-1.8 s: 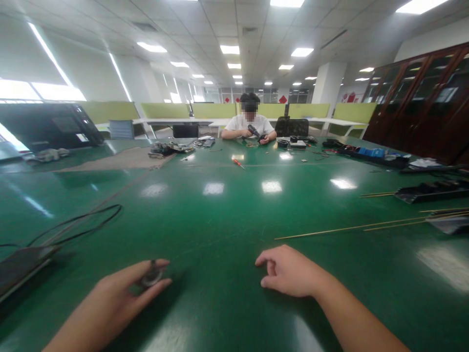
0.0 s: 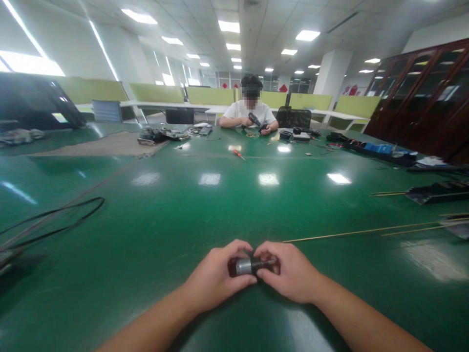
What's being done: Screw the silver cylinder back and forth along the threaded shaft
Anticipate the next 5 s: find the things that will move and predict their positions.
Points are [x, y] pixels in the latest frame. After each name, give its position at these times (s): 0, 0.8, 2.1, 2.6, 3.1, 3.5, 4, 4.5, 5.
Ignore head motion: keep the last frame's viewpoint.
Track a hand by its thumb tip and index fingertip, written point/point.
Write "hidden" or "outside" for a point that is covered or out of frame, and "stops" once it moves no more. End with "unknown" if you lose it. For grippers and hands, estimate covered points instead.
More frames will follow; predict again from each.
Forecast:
left hand: [252, 281]/[254, 256] [253, 280]/[254, 261] [252, 281]/[252, 263] stops
right hand: [262, 276]/[254, 264] [259, 275]/[255, 272] [260, 274]/[258, 273] [261, 273]/[259, 274] [263, 273]/[261, 272] stops

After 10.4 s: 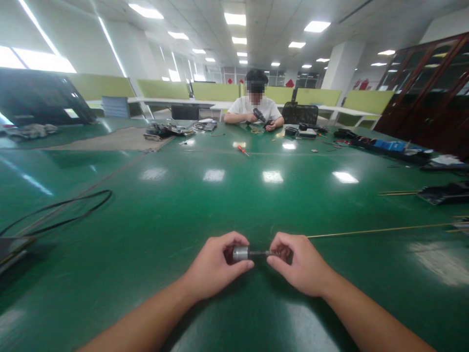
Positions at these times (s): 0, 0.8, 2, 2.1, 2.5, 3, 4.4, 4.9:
small metal spring: [276, 253] [278, 254] [283, 241] [281, 240] [279, 242] [279, 291] hidden hidden
right hand: [270, 260]/[272, 260] [271, 260]/[274, 261] [282, 229]/[288, 253] [282, 226]/[286, 252] [279, 229]/[284, 255] [281, 308]/[270, 287] [272, 307]/[256, 280] [272, 311]/[254, 282]

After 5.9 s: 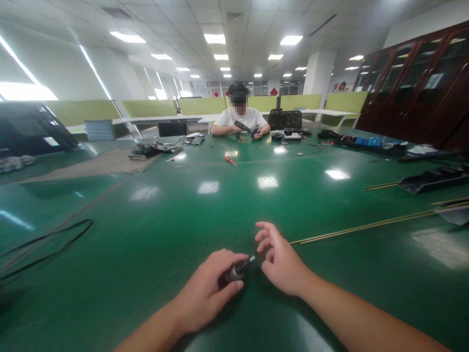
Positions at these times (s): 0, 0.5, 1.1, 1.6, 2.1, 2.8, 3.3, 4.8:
left hand: [241, 283]/[249, 260] [239, 276]/[244, 261] [244, 283]/[246, 270] [243, 281]/[247, 265] stops
right hand: [266, 267]/[255, 229] [261, 281]/[246, 243] [256, 278]/[247, 265] [253, 276]/[247, 276] [252, 278]/[248, 277] [252, 277]/[249, 277] stops

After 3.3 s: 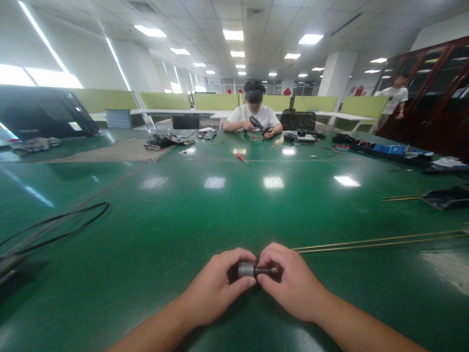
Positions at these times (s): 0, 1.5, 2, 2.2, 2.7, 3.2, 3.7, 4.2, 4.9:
left hand: [254, 280]/[258, 267] [255, 280]/[259, 265] [255, 281]/[259, 267] [255, 281]/[259, 266] [255, 281]/[259, 266] [255, 281]/[260, 266] [255, 281]/[259, 266] [254, 280]/[259, 265] [252, 276]/[256, 258]

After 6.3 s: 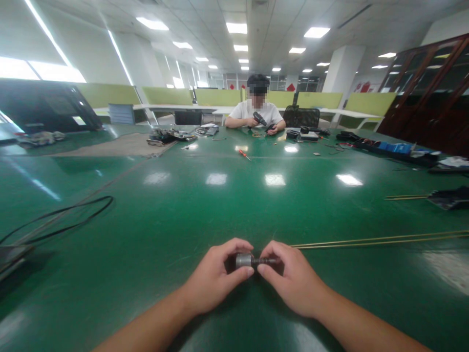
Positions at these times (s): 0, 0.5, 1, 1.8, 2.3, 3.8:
left hand: [252, 270]/[254, 255] [253, 267]/[252, 259] [254, 267]/[252, 259] [252, 266]/[251, 259] [251, 266]/[251, 258] [249, 260]/[247, 252]

